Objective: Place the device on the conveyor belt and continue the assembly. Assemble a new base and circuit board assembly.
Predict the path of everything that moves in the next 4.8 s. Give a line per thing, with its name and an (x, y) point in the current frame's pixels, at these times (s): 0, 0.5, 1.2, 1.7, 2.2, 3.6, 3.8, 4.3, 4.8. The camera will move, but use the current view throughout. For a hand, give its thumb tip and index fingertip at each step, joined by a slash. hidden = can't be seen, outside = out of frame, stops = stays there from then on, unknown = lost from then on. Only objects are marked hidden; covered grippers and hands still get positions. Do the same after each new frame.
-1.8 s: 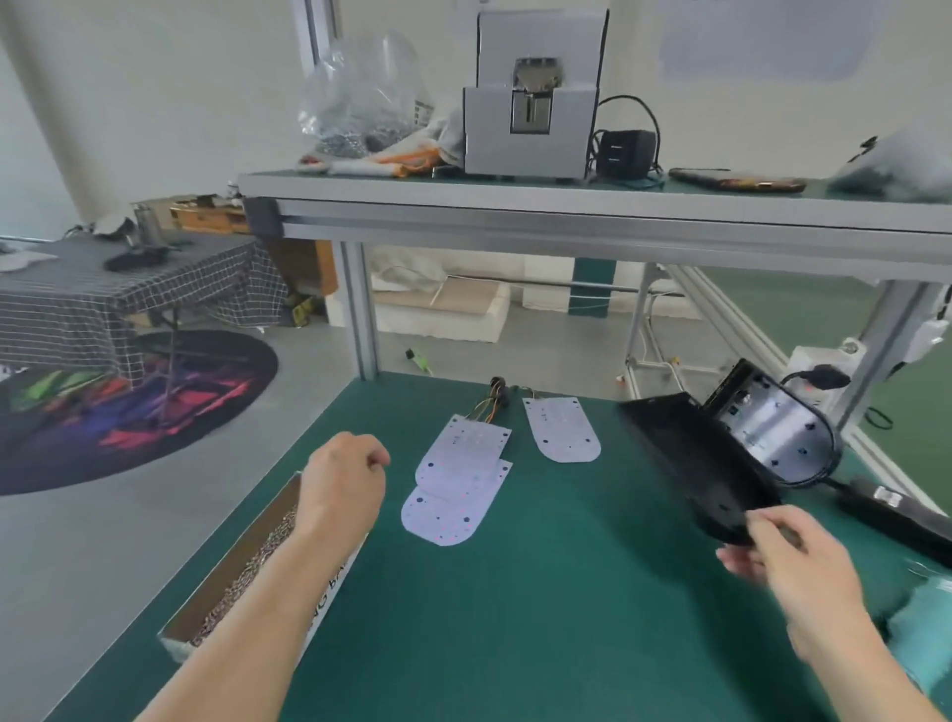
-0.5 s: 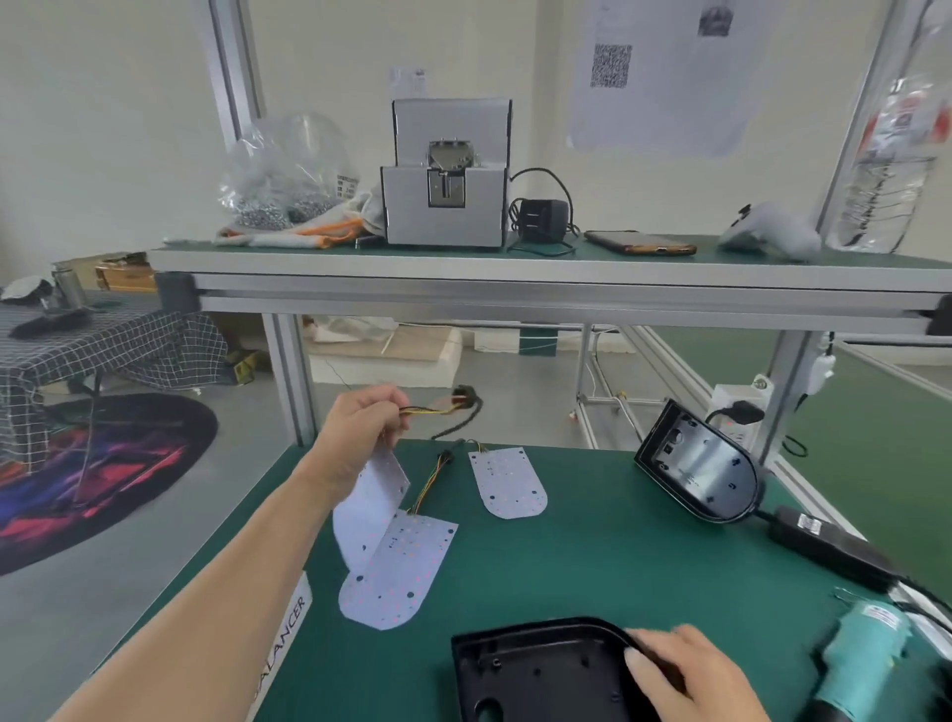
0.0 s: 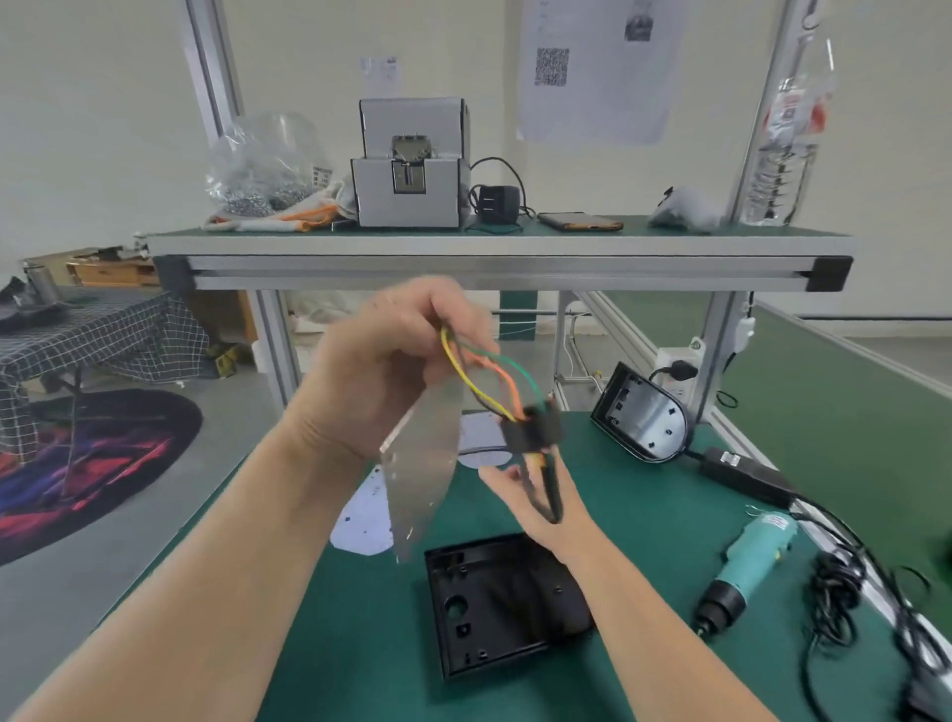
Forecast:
black plastic base housing: (506, 601) (506, 601) (507, 599) (539, 546) (525, 581) (485, 543) (483, 555) (498, 585) (535, 548)
white LED circuit board with cable: (421, 464) (322, 583) (352, 622) (355, 583) (418, 593) (357, 555) (371, 555) (395, 551) (394, 556)
left hand: (450, 361)/(470, 354) (406, 486)/(392, 481) (444, 539)/(440, 541) (468, 474)/(472, 479) (489, 489)/(509, 478) (437, 442)/(437, 440) (442, 449)/(458, 449) (455, 465)/(481, 464) (480, 486)/(470, 454)
right hand: (484, 471)/(490, 460) (665, 388)/(635, 407) (538, 470)/(527, 481) (588, 471)/(549, 399) (538, 545)/(529, 573) (462, 480)/(452, 467) (457, 486)/(464, 470) (457, 494)/(479, 421) (506, 463)/(523, 455)

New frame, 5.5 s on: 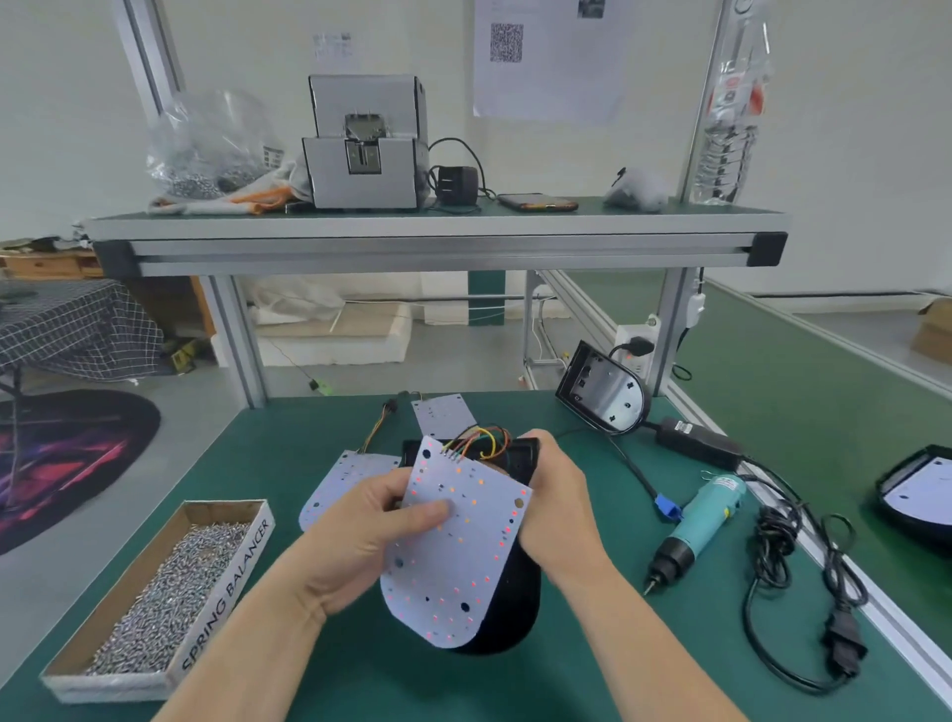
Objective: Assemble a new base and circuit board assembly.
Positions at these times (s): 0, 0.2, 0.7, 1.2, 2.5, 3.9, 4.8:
black plastic base housing: (506, 581) (514, 589) (500, 515) (508, 595) (404, 585) (442, 570) (386, 573)
white LED circuit board with cable: (454, 543) (455, 548) (482, 575) (450, 556) (475, 559) (441, 567) hidden
left hand: (448, 508)/(463, 492) (450, 512)/(464, 495) (493, 539)/(512, 516) (452, 512)/(466, 496) (436, 476)/(451, 455) (416, 473)/(425, 464) (301, 520)/(344, 464)
right hand: (483, 473)/(503, 468) (487, 484)/(493, 457) (522, 471)/(534, 468) (510, 443)/(474, 458) (494, 446)/(497, 470) (473, 473)/(484, 482) (444, 503)/(464, 530)

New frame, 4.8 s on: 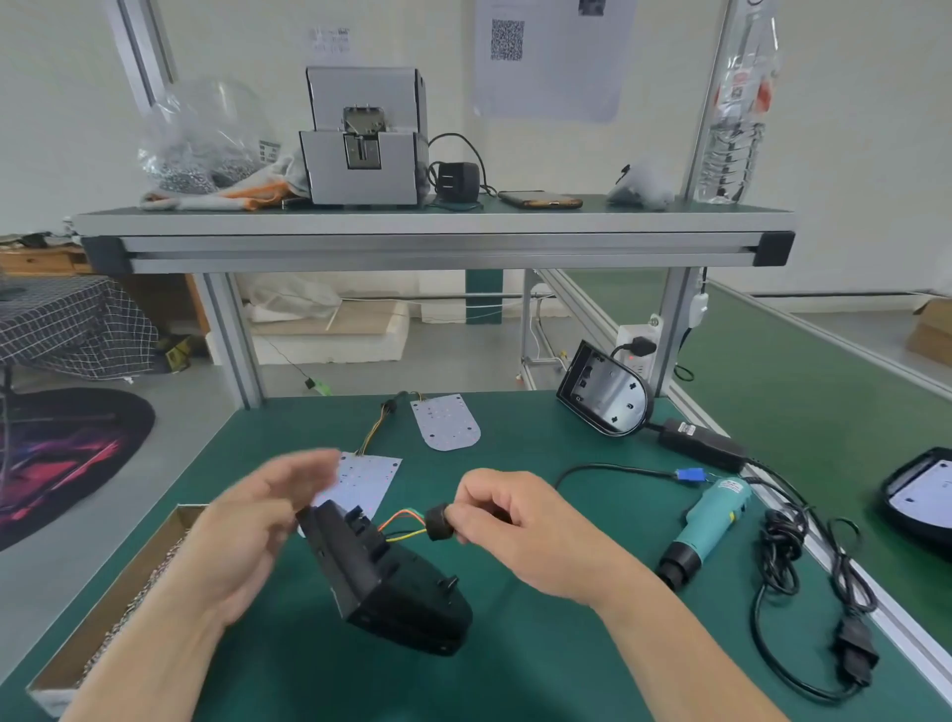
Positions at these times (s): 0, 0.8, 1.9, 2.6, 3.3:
black plastic base housing: (387, 581) (399, 590) (391, 556) (395, 542) (392, 514)
white LED circuit board with cable: hidden hidden (398, 559) (378, 540) (374, 534)
left hand: (299, 526)/(343, 468) (408, 513)/(402, 532) (380, 492)/(385, 421) (384, 471)/(401, 462) (400, 464)/(439, 480)
right hand: (447, 510)/(468, 538) (448, 470)/(466, 496) (423, 455)/(413, 484) (425, 467)/(407, 481) (412, 484)/(414, 458)

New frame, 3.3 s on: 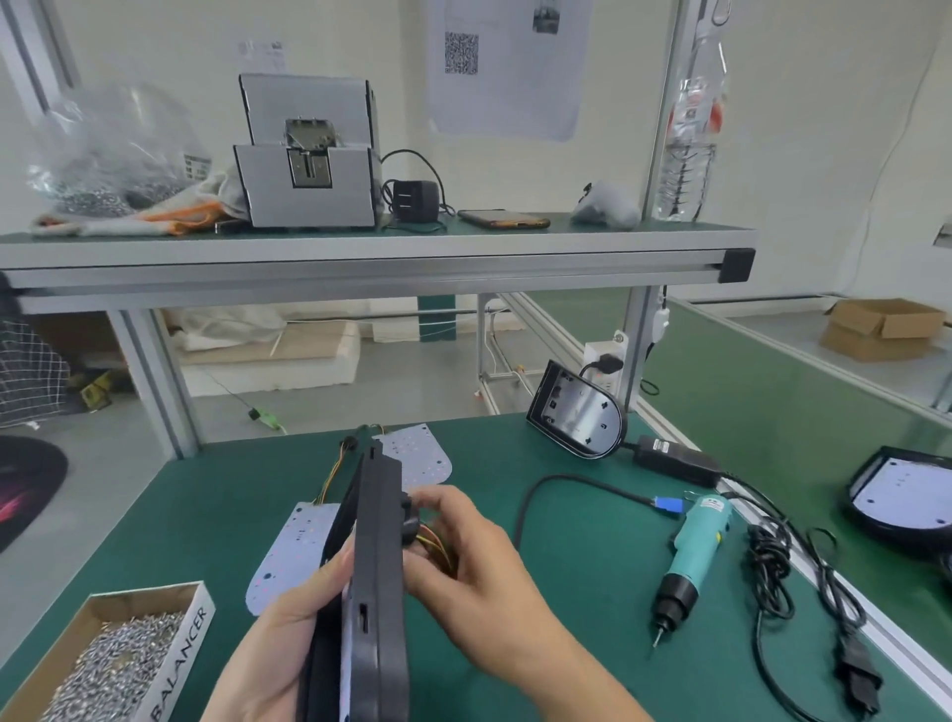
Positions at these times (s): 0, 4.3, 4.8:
right hand: (391, 553)/(390, 520) (392, 540)/(374, 501) (427, 533)/(403, 490)

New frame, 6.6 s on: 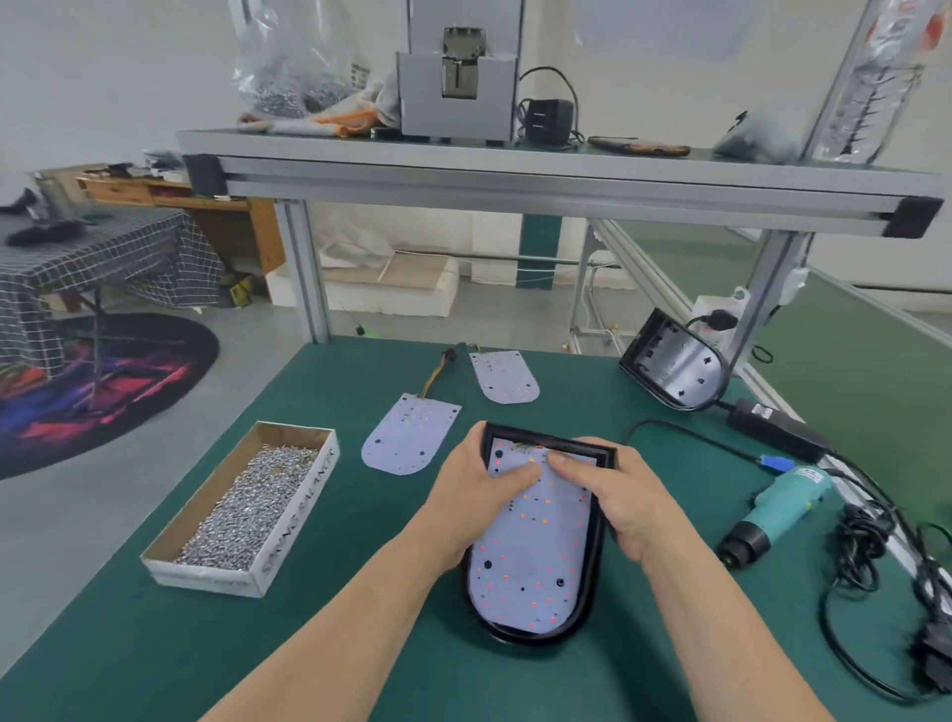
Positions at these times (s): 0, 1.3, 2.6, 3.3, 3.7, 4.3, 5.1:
teal electric screwdriver: hidden (782, 506) (708, 376) (706, 386) (708, 394) (730, 379) (676, 396)
small silver screw: hidden hidden (540, 479) (544, 485) (544, 484) (563, 469) hidden
left hand: (542, 468)/(529, 440) (323, 420)/(325, 422) (536, 500)/(547, 487) (536, 505)/(545, 486) (539, 500)/(545, 482) (483, 479)/(456, 495) (534, 504)/(492, 508)
right hand: (549, 461)/(543, 453) (753, 493)/(795, 524) (657, 337)/(672, 358) (652, 347)/(663, 371) (665, 352)/(679, 382) (686, 337)/(704, 364) (627, 380)/(635, 403)

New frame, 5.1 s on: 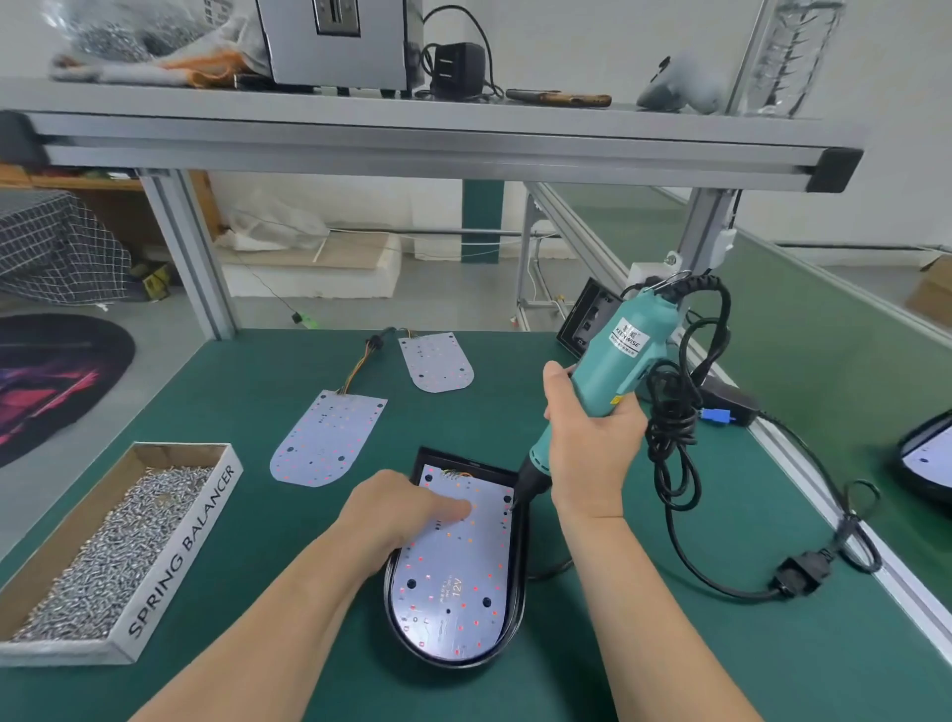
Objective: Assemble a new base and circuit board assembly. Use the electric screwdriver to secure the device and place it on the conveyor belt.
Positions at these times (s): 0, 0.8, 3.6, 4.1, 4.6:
teal electric screwdriver: (602, 380) (586, 381) (635, 428) (636, 432) (628, 416)
small silver screw: hidden hidden (428, 534) (442, 525) (447, 550)
left hand: (467, 503)/(423, 512) (466, 503)/(421, 515) (412, 556)/(428, 532) (437, 545)/(442, 522) (378, 498)/(355, 533)
right hand: (553, 364)/(564, 388) (539, 366)/(552, 393) (585, 372)/(582, 404) (609, 369)/(619, 402) (577, 372)/(591, 409)

